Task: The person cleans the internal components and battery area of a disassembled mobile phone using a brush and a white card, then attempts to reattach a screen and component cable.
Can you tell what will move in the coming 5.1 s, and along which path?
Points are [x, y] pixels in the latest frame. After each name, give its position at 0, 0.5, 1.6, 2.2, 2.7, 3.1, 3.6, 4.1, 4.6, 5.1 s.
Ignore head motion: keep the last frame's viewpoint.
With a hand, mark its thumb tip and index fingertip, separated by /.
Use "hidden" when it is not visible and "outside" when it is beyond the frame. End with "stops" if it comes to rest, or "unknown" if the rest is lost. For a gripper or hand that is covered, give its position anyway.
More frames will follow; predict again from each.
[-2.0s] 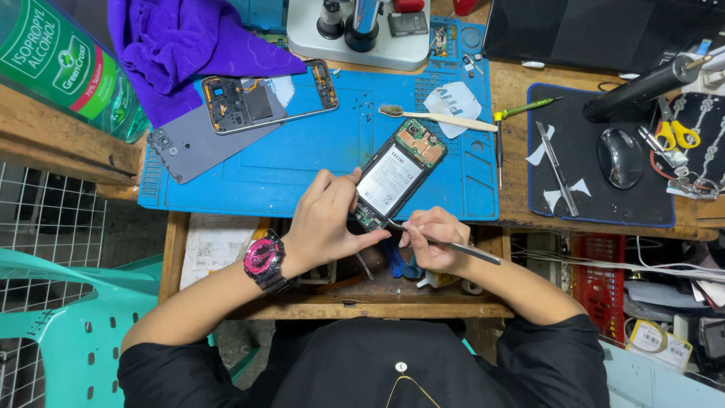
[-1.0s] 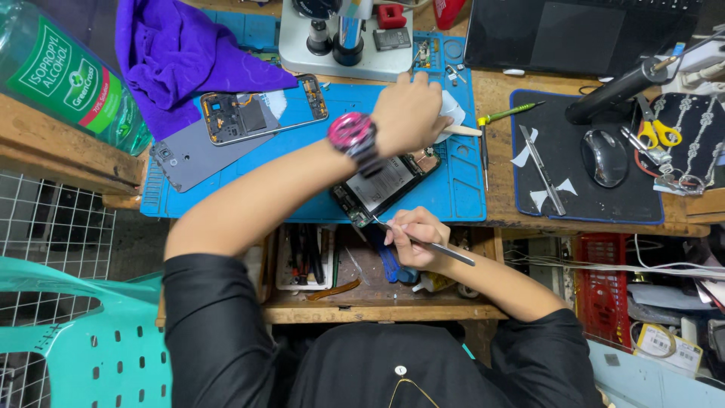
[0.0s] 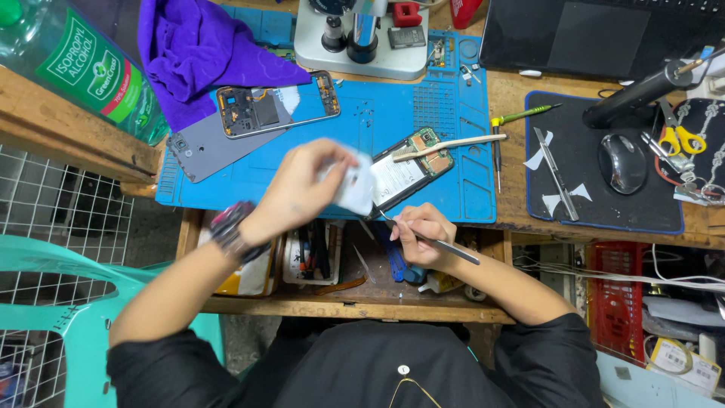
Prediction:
white plastic card: [352, 184] [355, 223] [356, 223] [358, 227] [374, 234] stops
flat metal pry tool: [434, 240] [428, 240] [429, 238] [427, 239] [426, 237] [426, 234] [424, 239] [418, 212] [471, 148] [455, 121]
left hand: [347, 165]/[358, 155] [364, 254]/[357, 211] [361, 250]/[360, 210] [342, 248]/[364, 210] [357, 234]/[367, 217] [355, 223]/[364, 208] [354, 226]/[366, 210] [354, 226]/[367, 209] stops
right hand: [398, 223]/[409, 222] [394, 223]/[405, 222] [395, 223]/[405, 221] [393, 223]/[403, 220] [393, 222]/[403, 219] [394, 219]/[404, 217] [392, 222]/[402, 221] [391, 208]/[399, 212] [469, 172]/[476, 147] [410, 201]/[384, 134]

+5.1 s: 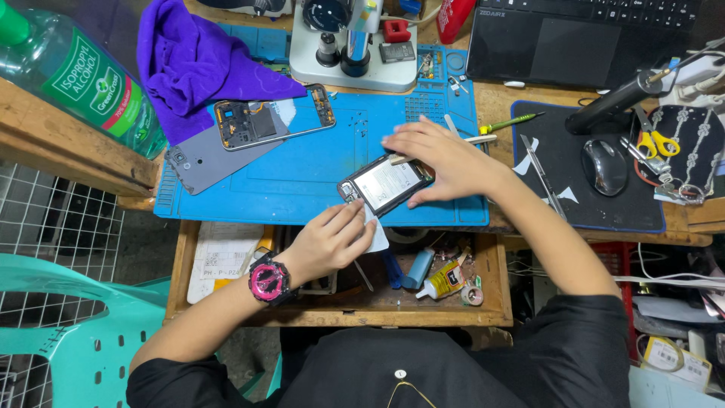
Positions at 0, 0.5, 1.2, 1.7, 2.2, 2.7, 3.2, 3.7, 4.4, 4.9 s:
opened phone with exposed battery: [393, 179] [391, 181] [391, 181] [391, 181] [389, 182] [392, 179] [401, 177] [404, 178] [361, 186] [354, 195]
white plastic card: [375, 236] [376, 234] [374, 234] [377, 234] [379, 231] [382, 231] [370, 232] [370, 232] [411, 235] [403, 240]
cream toothbrush: [469, 141] [469, 141] [469, 141] [469, 141] [469, 141] [469, 141] [470, 111] stops
left hand: [362, 231]/[370, 220] [365, 227]/[370, 218] [367, 223]/[367, 216] [366, 221]/[369, 215] [374, 223]/[375, 210] [384, 246]/[379, 206] [397, 200]/[386, 152] [404, 201]/[396, 163] [370, 184]/[389, 174] [328, 181]/[381, 190]
right hand: [410, 208]/[384, 144] [405, 209]/[386, 156] [404, 209]/[389, 155] [403, 209]/[389, 156] [399, 209]/[386, 155] [407, 209]/[392, 153] [471, 113]/[472, 106] [416, 246]/[416, 234] [408, 230]/[405, 221] [401, 228]/[402, 230]

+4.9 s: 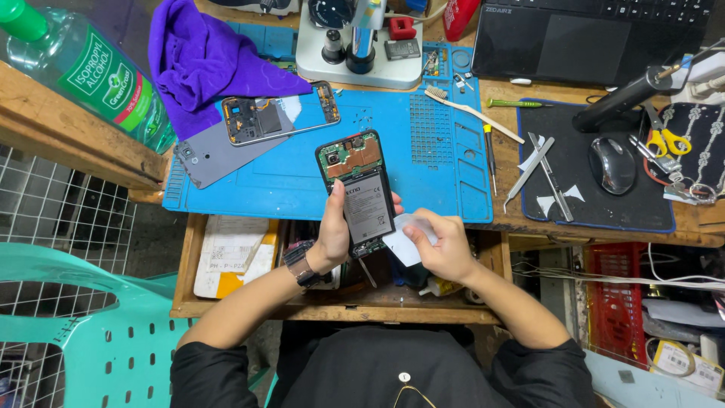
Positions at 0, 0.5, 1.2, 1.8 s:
right hand: [407, 227]/[409, 229] [406, 228]/[403, 227] [403, 221]/[399, 221] [400, 215]/[397, 217]

